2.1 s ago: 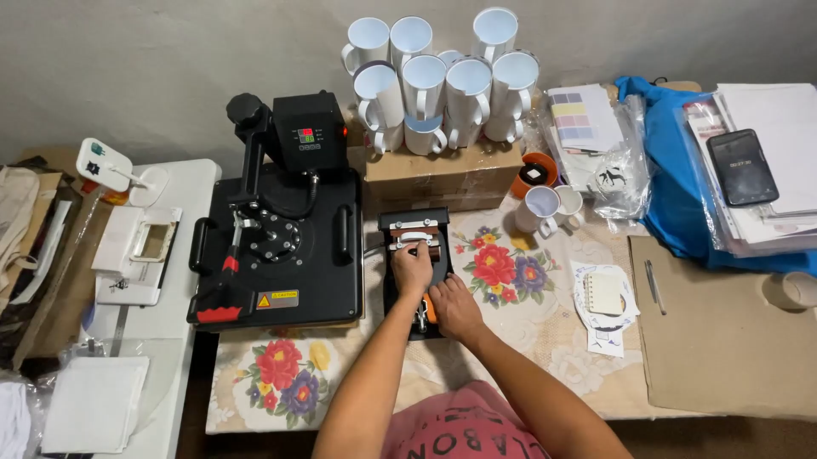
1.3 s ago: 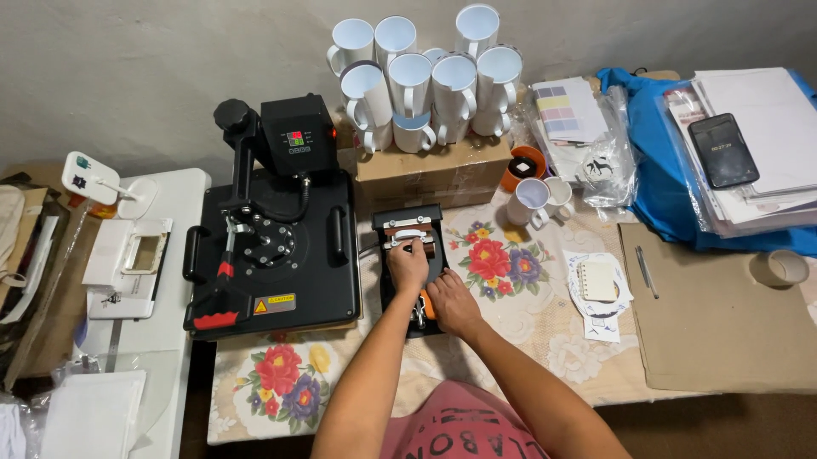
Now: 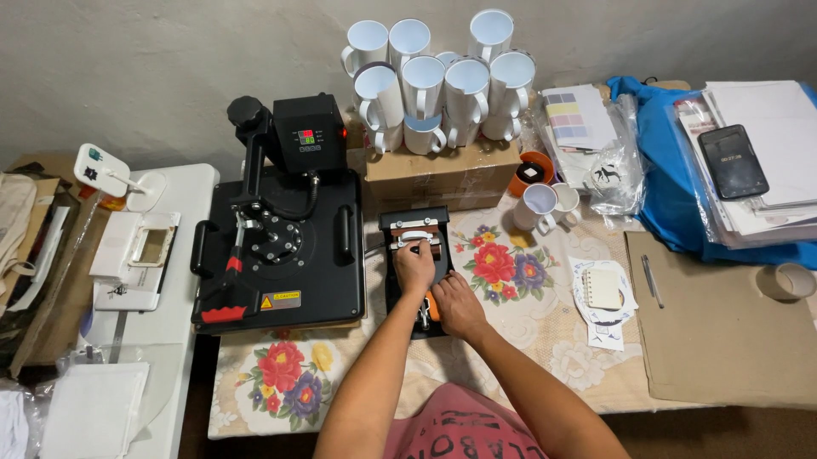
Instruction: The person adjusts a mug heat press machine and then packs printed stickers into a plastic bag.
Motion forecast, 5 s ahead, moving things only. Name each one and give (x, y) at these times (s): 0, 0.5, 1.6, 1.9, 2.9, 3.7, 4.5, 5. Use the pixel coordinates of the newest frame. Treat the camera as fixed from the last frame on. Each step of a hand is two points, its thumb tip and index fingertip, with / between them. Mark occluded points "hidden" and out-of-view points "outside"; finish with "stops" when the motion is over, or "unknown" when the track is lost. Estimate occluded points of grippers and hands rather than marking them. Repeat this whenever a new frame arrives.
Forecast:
small spiral notebook with sticker stack: (603, 293) (603, 293) (616, 291) (619, 284) (624, 253) (602, 248) stops
right hand: (439, 306)/(436, 295) (439, 304)/(438, 295) (611, 306)/(644, 322) (609, 305)/(638, 314) (606, 261)/(627, 261) (648, 292)/(658, 287) (651, 284)/(665, 286) (646, 280)/(654, 280)

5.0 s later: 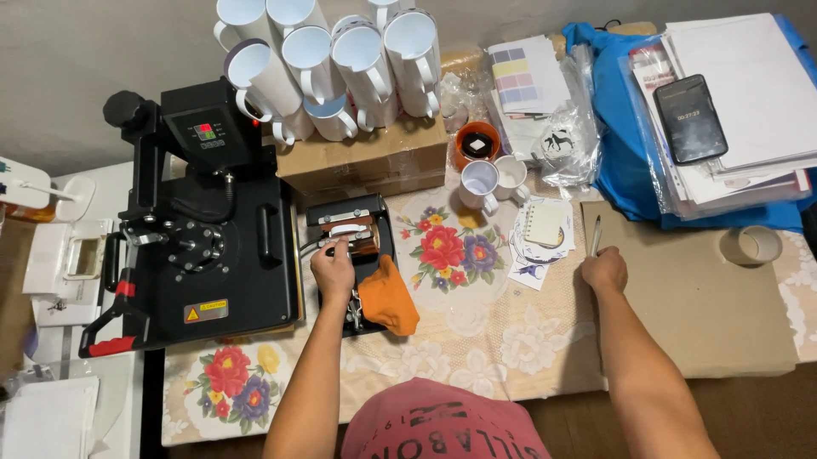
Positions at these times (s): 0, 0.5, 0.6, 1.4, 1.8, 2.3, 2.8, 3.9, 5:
slim metal tweezers: (596, 237) (582, 226) (573, 213) (498, 109) (464, 136) (458, 149) stops
right hand: (592, 257)/(601, 255) (575, 251)/(583, 246) (563, 238)/(570, 233) (486, 137)/(492, 122) (467, 158)/(467, 139) (488, 149)/(489, 134) (382, 336)/(366, 296) (367, 298)/(360, 289) (372, 296)/(361, 284)

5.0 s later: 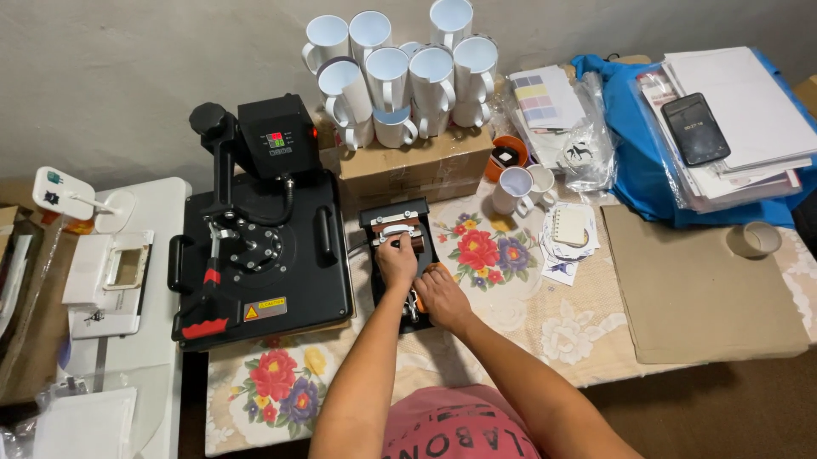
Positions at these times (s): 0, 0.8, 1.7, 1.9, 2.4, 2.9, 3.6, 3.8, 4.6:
round horse sticker: (577, 154) (577, 154) (577, 154) (577, 154) (577, 154) (577, 154) (575, 150) (584, 146) (517, 151)
right hand: (426, 295)/(417, 283) (428, 298)/(417, 283) (428, 297)/(417, 283) (427, 297)/(417, 283) (429, 307)/(418, 284) (566, 198)/(583, 196) (574, 155)/(581, 161) (589, 156)/(596, 154) (565, 159)/(595, 152)

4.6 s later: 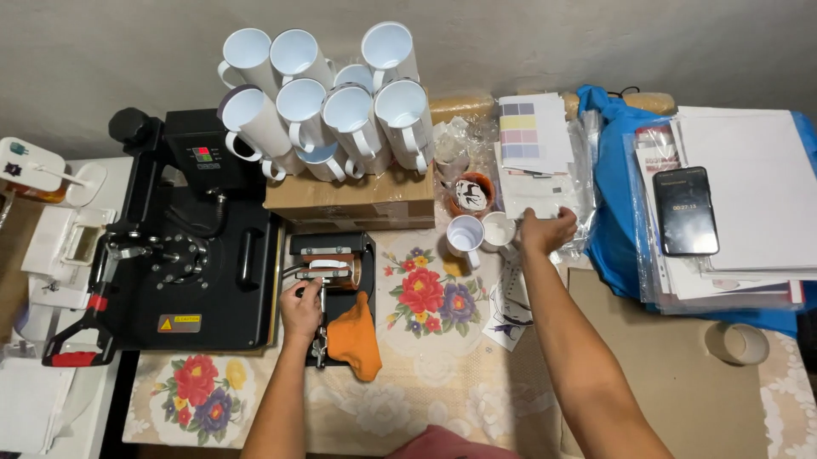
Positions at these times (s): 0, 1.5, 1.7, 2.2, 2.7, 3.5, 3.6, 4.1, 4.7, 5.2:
bagged paper stack with color swatch sheet: (534, 140) (536, 135) (535, 136) (540, 150) (541, 164) (554, 142) (535, 133) (461, 146) stops
clear plastic bags with red cutter: (581, 185) (581, 185) (581, 185) (581, 185) (581, 185) (581, 185) (581, 185) (581, 185) (581, 185) (567, 174)
right hand: (528, 213)/(561, 212) (483, 183)/(514, 150) (493, 175)/(506, 159) (531, 182)/(535, 178) (527, 245)/(539, 192) (573, 186)/(567, 167) (552, 184)/(549, 164) (459, 197)/(456, 175) (493, 175)/(502, 164) (526, 218)/(525, 191)

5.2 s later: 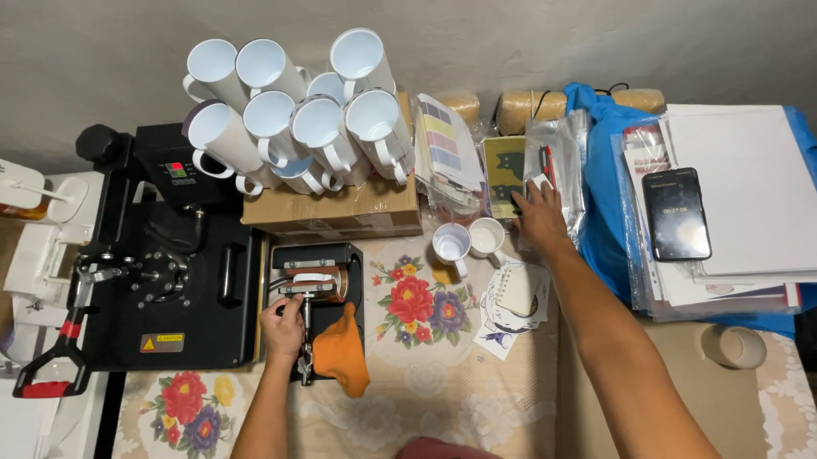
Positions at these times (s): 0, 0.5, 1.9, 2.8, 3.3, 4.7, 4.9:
clear plastic bags with red cutter: (555, 175) (567, 167) (562, 171) (524, 169) (527, 183) (529, 175) (529, 175)
green illustrated board: (507, 176) (552, 153) (524, 164) (546, 156) hidden hidden hidden
right hand: (514, 221)/(512, 193) (571, 185)/(570, 175) (539, 197)/(543, 191) (516, 212)/(524, 183) (561, 203)/(561, 202) (560, 136)/(562, 122) (567, 135)/(564, 127)

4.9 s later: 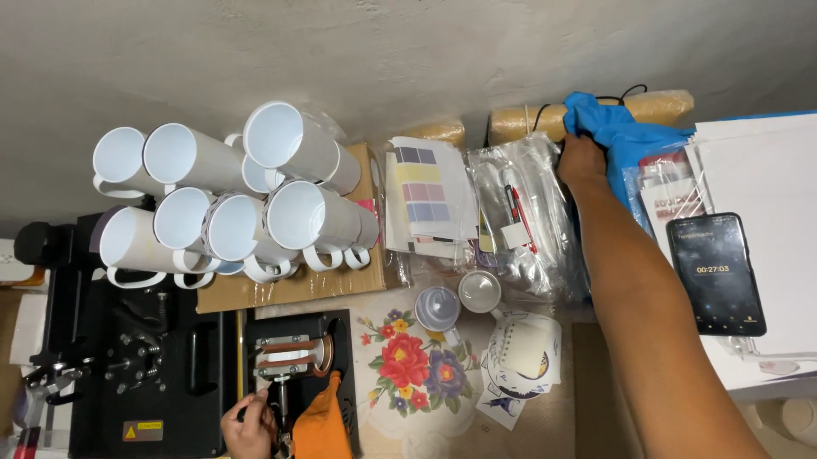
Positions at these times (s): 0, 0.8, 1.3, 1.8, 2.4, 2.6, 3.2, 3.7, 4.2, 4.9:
blue fabric bag: (619, 159) (619, 159) (619, 159) (619, 159) (619, 200) (614, 200) (607, 234) (601, 206) (614, 192) (621, 194)
left hand: (262, 390)/(263, 419) (262, 387)/(256, 422) (263, 387)/(265, 424) (341, 393)/(333, 370) (265, 383)/(266, 419) (265, 381)/(266, 417) (270, 371)/(276, 387) (268, 377)/(270, 408) stops
right hand: (569, 154)/(566, 143) (489, 244)/(517, 207) (565, 188)/(571, 171) (575, 180)/(582, 157) (573, 233)/(571, 199) (582, 270)/(579, 231) (591, 311)/(609, 311) (590, 267)/(577, 233) (569, 223)/(573, 199) (575, 226)/(580, 203)

